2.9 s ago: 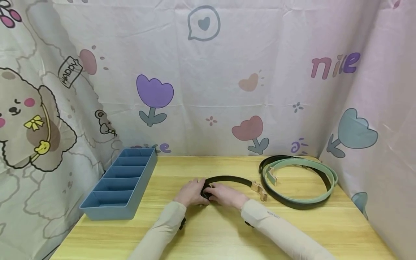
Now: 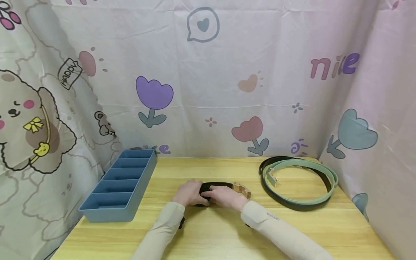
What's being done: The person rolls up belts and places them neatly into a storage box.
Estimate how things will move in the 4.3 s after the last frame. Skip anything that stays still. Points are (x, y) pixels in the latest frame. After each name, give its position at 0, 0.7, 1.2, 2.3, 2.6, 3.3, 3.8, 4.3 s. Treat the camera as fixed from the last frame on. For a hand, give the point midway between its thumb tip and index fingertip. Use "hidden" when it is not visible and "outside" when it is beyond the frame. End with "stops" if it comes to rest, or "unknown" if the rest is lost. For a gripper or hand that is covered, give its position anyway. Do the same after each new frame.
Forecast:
right hand: (201, 202) (201, 202) (202, 202) (204, 199) (206, 191) (210, 191) stops

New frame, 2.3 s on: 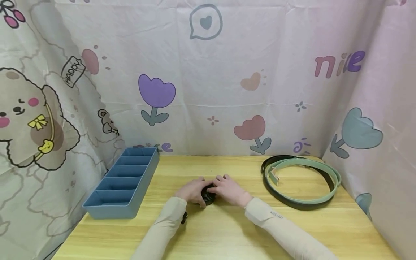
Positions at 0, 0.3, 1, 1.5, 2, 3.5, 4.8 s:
left hand: (205, 198) (206, 197) (210, 198) (211, 197) (210, 195) (207, 189) (200, 195)
right hand: (206, 197) (208, 189) (211, 190) (209, 191) (212, 193) (206, 189) (207, 196)

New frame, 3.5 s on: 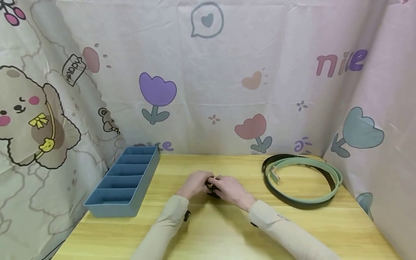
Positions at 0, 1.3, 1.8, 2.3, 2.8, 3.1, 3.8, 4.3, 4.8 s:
black belt with gold buckle: (212, 188) (208, 187) (195, 182) (170, 169) (142, 158) (135, 161) (136, 169) stops
left hand: (208, 188) (201, 194) (188, 188) (163, 173) (136, 162) (125, 166) (125, 169) (126, 172) unknown
right hand: (207, 188) (208, 195) (212, 185) (235, 173) (250, 173) (250, 175) (244, 180) (242, 184) (256, 180)

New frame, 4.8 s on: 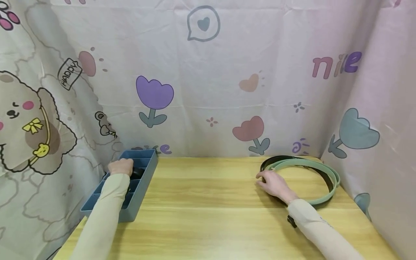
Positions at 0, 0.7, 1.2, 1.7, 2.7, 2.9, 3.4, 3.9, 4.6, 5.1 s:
mint green belt: (303, 181) (303, 181) (303, 181) (303, 181) (300, 180) (300, 178) (303, 172) (276, 164) (228, 183) (218, 181)
right hand: (254, 182) (263, 176) (282, 177) (318, 173) (330, 172) (330, 169) (334, 158) (308, 156) (251, 169) (234, 173)

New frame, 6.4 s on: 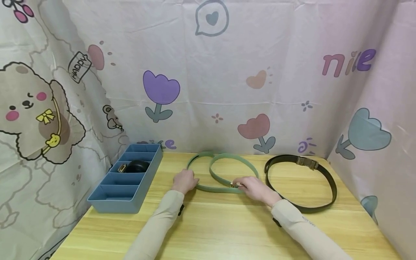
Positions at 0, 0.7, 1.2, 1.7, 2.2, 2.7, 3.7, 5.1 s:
mint green belt: (223, 174) (224, 179) (230, 181) (228, 180) (230, 183) (237, 182) stops
left hand: (191, 183) (185, 182) (191, 189) (187, 182) (193, 189) (210, 194) (200, 199) (202, 205)
right hand: (232, 188) (243, 182) (220, 207) (231, 205) (229, 210) (217, 214) (206, 209) (201, 207)

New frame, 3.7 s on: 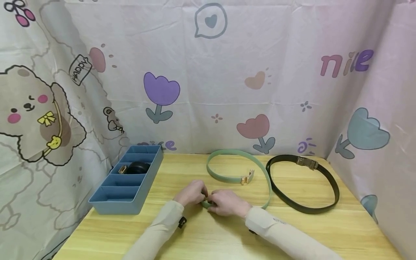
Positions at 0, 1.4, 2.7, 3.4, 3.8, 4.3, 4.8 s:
left hand: (200, 200) (202, 206) (202, 211) (203, 209) stops

